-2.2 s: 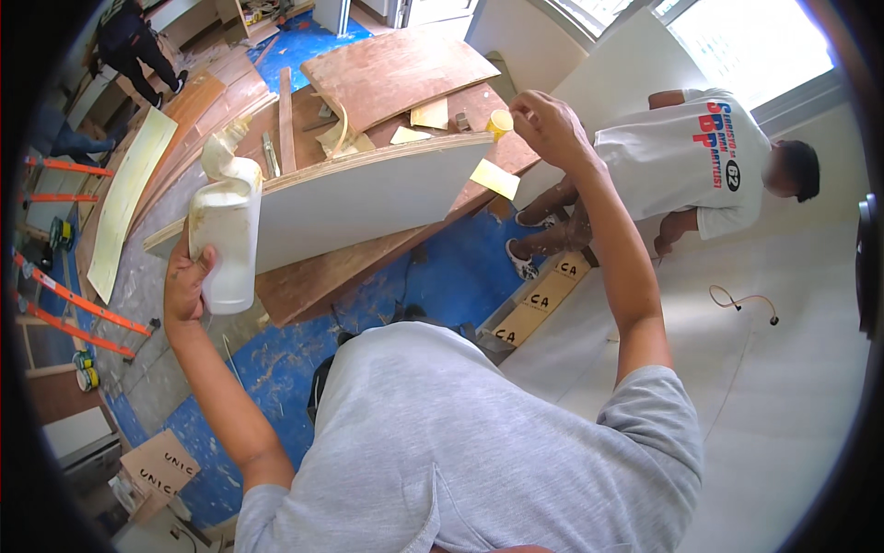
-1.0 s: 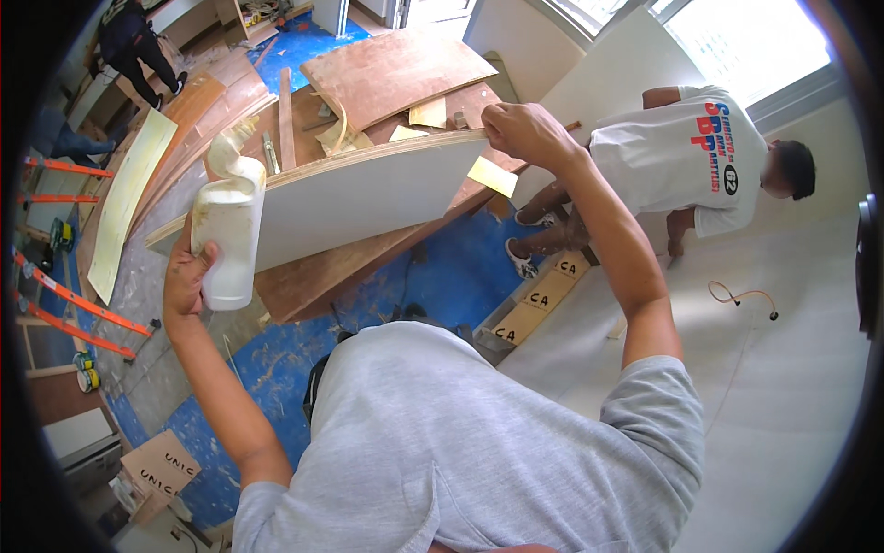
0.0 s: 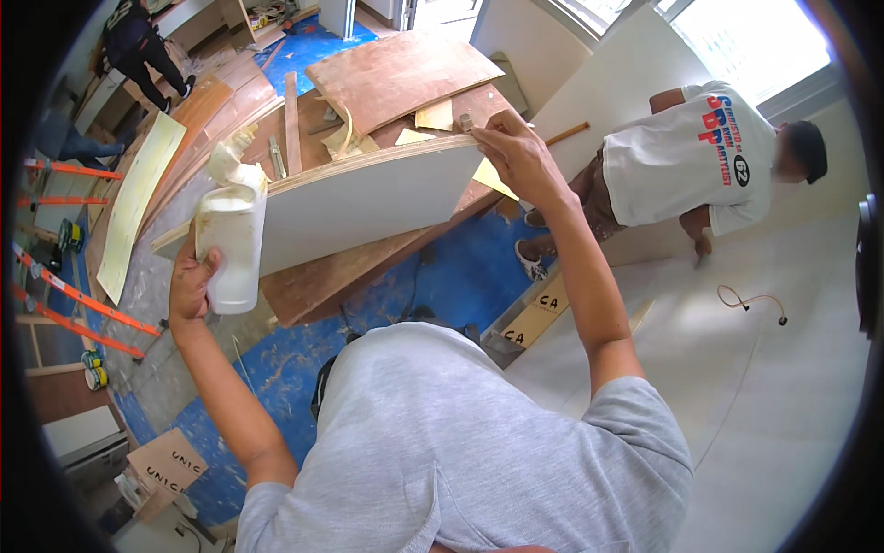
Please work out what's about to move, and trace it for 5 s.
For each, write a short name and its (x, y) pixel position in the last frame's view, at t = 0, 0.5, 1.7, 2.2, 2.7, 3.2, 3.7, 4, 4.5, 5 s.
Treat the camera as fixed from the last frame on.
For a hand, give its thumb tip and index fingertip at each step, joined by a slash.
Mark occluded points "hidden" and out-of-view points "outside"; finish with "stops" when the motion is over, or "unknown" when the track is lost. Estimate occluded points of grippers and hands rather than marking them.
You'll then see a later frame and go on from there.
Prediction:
white laminated plywood panel: (354, 198) (356, 199) (352, 201) (332, 212) (320, 223) (287, 230) (282, 229) (271, 232) (254, 244) (260, 236)
white plastic glue bottle: (231, 239) (232, 239) (233, 243) (235, 247) (223, 267) (199, 384) (213, 437) (205, 436) (188, 419) (209, 380)
left hand: (217, 251)/(213, 211) (216, 253)/(214, 212) (219, 254)/(213, 211) (226, 253)/(215, 210) (232, 254)/(224, 207) (205, 391)/(228, 338) (251, 460)/(245, 402) (243, 457)/(235, 402) (220, 437)/(226, 391) (242, 398)/(236, 365)
right hand: (490, 146)/(478, 133) (491, 130)/(491, 125) (497, 149)/(499, 136) (474, 248)/(471, 246) (396, 216)/(372, 200) (264, 227)/(238, 198) (191, 238)/(170, 225) (193, 238)/(171, 229) (186, 239)/(168, 224) (194, 244)/(168, 231)

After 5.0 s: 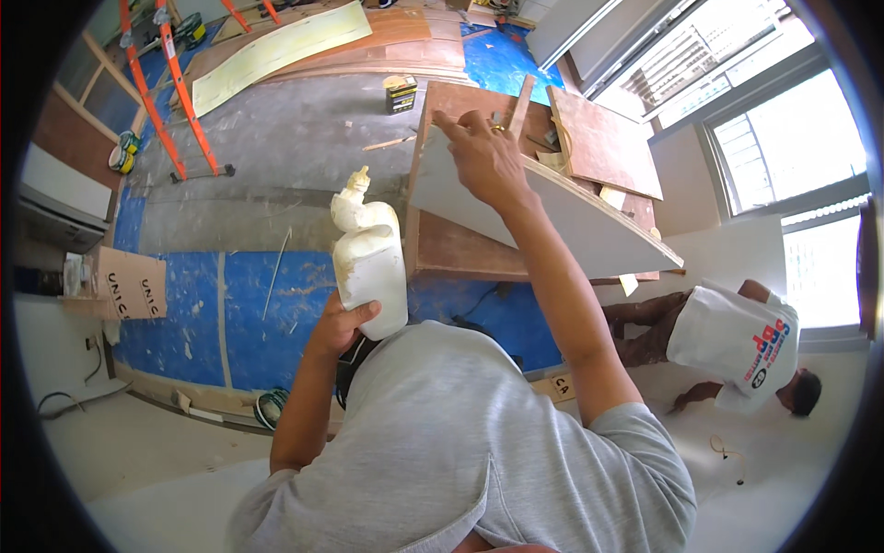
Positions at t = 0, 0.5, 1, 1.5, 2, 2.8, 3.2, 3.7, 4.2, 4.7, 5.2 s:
white laminated plywood panel: (536, 200) (558, 210) (566, 214) (523, 206) (531, 203) (587, 222) (602, 235) (599, 222) (602, 222) (606, 225) (592, 209)
white plastic glue bottle: (370, 270) (348, 236) (391, 98) (483, 83) (481, 94) stops
curled edge banding strip: (568, 159) (568, 159) (568, 159) (568, 159) (568, 159) (565, 181) (572, 205) (587, 198) stops
printed yellow sandpaper sheet: (564, 180) (564, 180) (564, 180) (564, 180) (564, 180) (564, 180) (564, 180) (564, 180) (564, 180) (576, 205) (660, 110)
left hand: (376, 307)/(377, 272) (346, 262)/(333, 240) (373, 122)/(365, 108) (468, 111)/(468, 93) (445, 121)/(440, 108) (553, 178)/(556, 182) (562, 207)/(562, 209) (525, 188)/(522, 188) (532, 176)/(520, 168) (532, 171)/(527, 168) (578, 109)/(586, 96)
right hand: (456, 148)/(443, 115) (537, 199)/(536, 158) (564, 242)/(551, 201) (559, 251)/(565, 217) (557, 239)/(572, 214) (549, 240)/(567, 210) (553, 238)/(567, 215) (559, 226)/(575, 208) (559, 223)/(573, 210) (560, 226)/(573, 212) (585, 204)/(594, 193)

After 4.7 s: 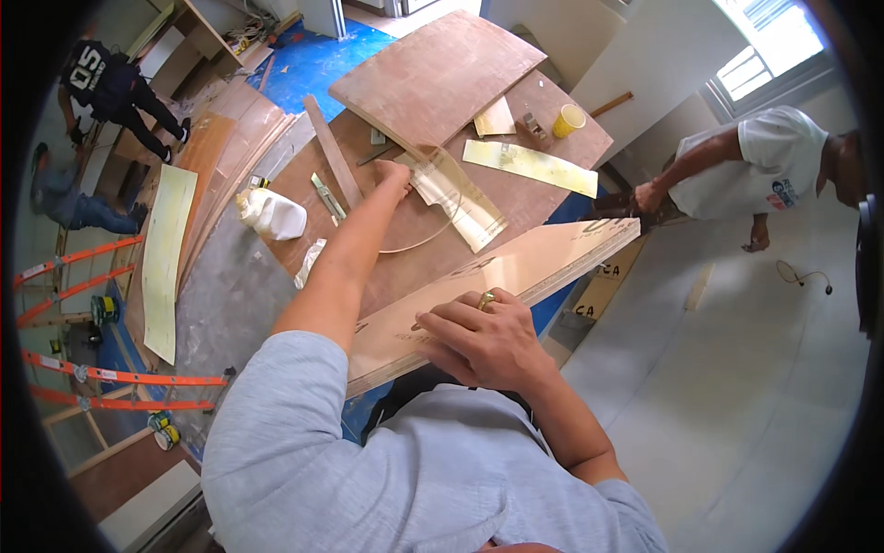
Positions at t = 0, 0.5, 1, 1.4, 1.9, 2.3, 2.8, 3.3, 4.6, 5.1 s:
white laminated plywood panel: (477, 290) (434, 326) (434, 317) (434, 317) (434, 317) (434, 317) (434, 317) (434, 317) (483, 314) (490, 300)
printed yellow sandpaper sheet: (456, 198) (361, 115) (491, 162) (530, 167) (500, 173) (559, 161) (584, 151) (533, 111) (284, 453) (272, 440)
long flat wooden stick: (333, 152) (333, 152) (333, 152) (343, 160) (293, 162) (499, 169) (486, 179) (484, 207) (307, 415) (297, 408)
left hand: (402, 168)/(396, 168) (347, 124)/(340, 99) (390, 88)/(428, 92) (365, 169)/(329, 156) (302, 155)/(306, 155) (458, 239)/(471, 150) (495, 191)/(484, 125) (524, 195)/(521, 145) (294, 397)/(279, 397) (289, 388)/(278, 392)
right hand: (427, 348)/(426, 319) (429, 301)/(430, 267) (494, 213)/(506, 188) (516, 216)/(518, 201) (500, 182)/(515, 151) (546, 167)/(527, 137) (528, 173)/(534, 127) (557, 151)/(558, 120) (350, 358)/(307, 367) (344, 353)/(300, 363)

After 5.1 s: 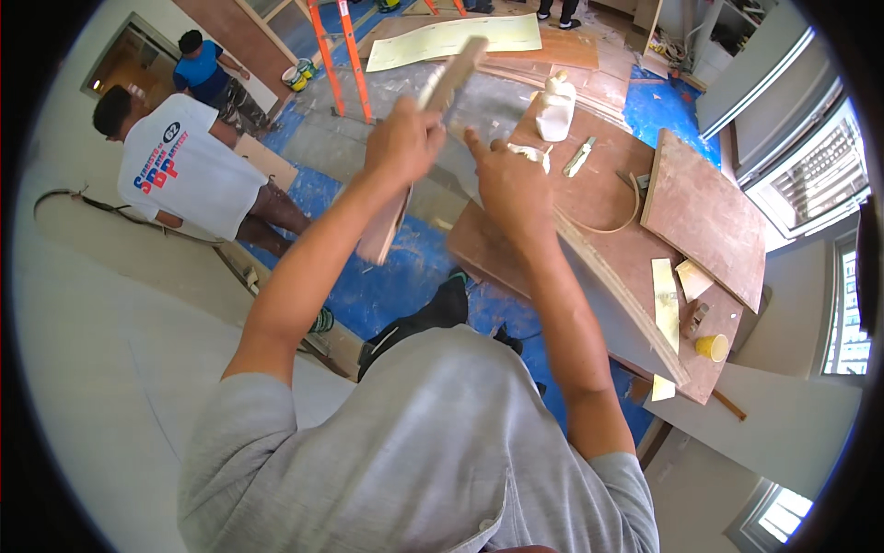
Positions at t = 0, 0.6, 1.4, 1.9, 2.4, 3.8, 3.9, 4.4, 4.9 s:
white laminated plywood panel: (577, 270) (568, 254) (562, 255) (556, 258) (550, 259) (568, 258) (570, 253) (556, 249) (549, 231)
printed yellow sandpaper sheet: (428, 91) (402, 83) (413, 82) (387, 73) (410, 98) (433, 106) (429, 91) (362, 63) (422, 81)
long flat wooden stick: (414, 145) (392, 136) (399, 134) (376, 127) (399, 154) (418, 159) (415, 140) (357, 114) (405, 122)
left hand: (440, 130)/(430, 124) (418, 120)/(410, 114) (425, 115)/(419, 104) (406, 98)/(399, 97) (423, 138)/(417, 129) (434, 133)/(429, 127) (433, 134)/(430, 121) (378, 88)/(370, 83) (429, 118)/(426, 103)
right hand: (490, 165)/(473, 130) (487, 178)/(469, 137) (482, 172)/(468, 136) (479, 187)/(465, 143) (475, 200)/(462, 145) (492, 181)/(492, 168) (492, 176)/(494, 171) (484, 171)/(486, 164) (592, 282)/(618, 254)

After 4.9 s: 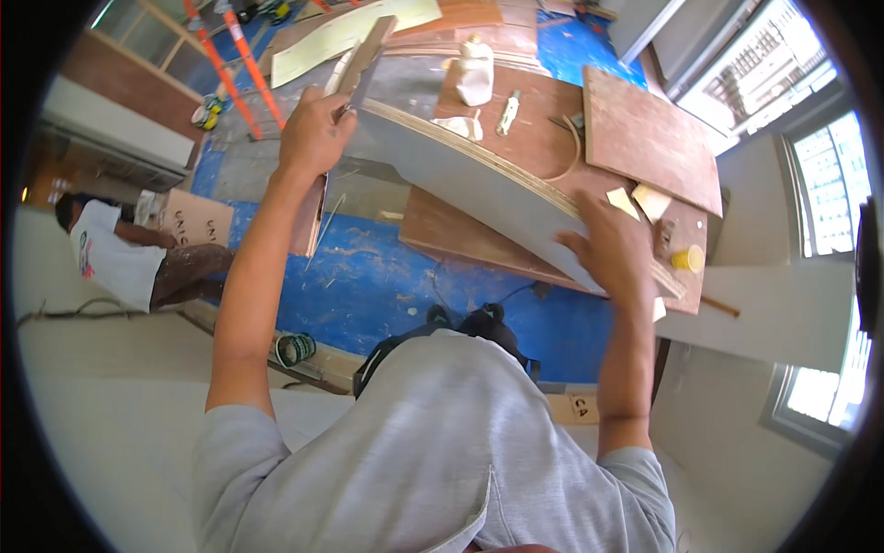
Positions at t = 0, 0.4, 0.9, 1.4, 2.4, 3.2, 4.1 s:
white laminated plywood panel: (504, 196) (495, 190) (540, 225) (549, 230) (549, 233) (544, 232) (539, 238)
printed yellow sandpaper sheet: (336, 80) (536, 159) (411, 111) (419, 126) (396, 93) (403, 104) (357, 114)
long flat wooden stick: (329, 127) (508, 224) (414, 186) (426, 198) (394, 168) (402, 180) (360, 182)
left hand: (352, 117)/(345, 102) (529, 233)/(522, 210) (438, 154)/(422, 140) (447, 181)/(432, 172) (427, 148)/(416, 139) (429, 156)/(415, 151) (402, 155)/(388, 153)
right hand: (562, 236)/(580, 202) (610, 266)/(635, 260) (606, 267)/(614, 251) (605, 276)/(608, 270) (596, 272)/(612, 261) (590, 275)/(609, 261) (586, 273)/(605, 260)

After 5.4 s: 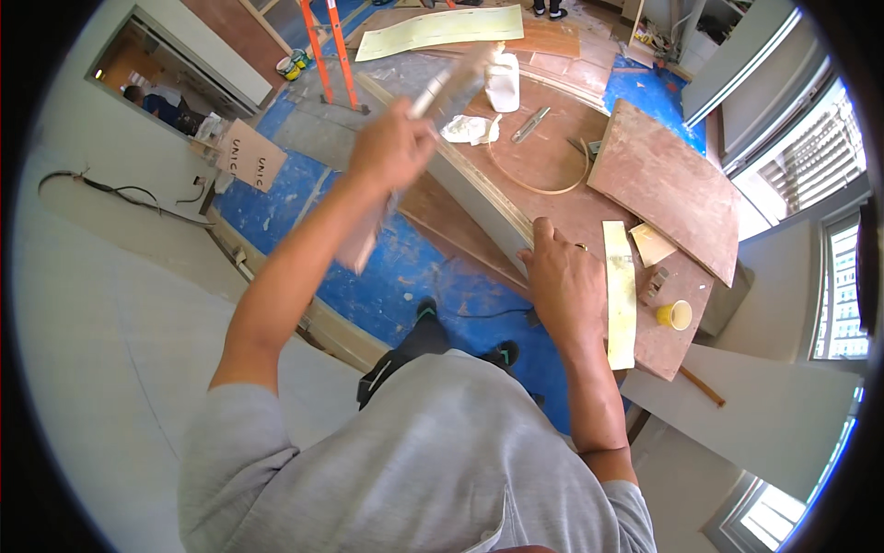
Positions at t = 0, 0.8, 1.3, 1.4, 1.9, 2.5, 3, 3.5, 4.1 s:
printed yellow sandpaper sheet: (428, 97) (411, 93) (441, 147) (436, 119) (406, 83) (395, 76) (412, 104) (393, 104) (399, 95)
long flat wooden stick: (407, 152) (389, 145) (426, 187) (416, 164) (385, 132) (371, 122) (386, 155) (374, 158) (387, 152)
left hand: (428, 134)/(426, 123) (416, 135)/(414, 129) (440, 174)/(436, 167) (435, 161)/(431, 155) (413, 124)/(409, 115) (399, 109)/(392, 101) (410, 146)/(405, 136) (397, 145)/(394, 135) (405, 134)/(400, 119)

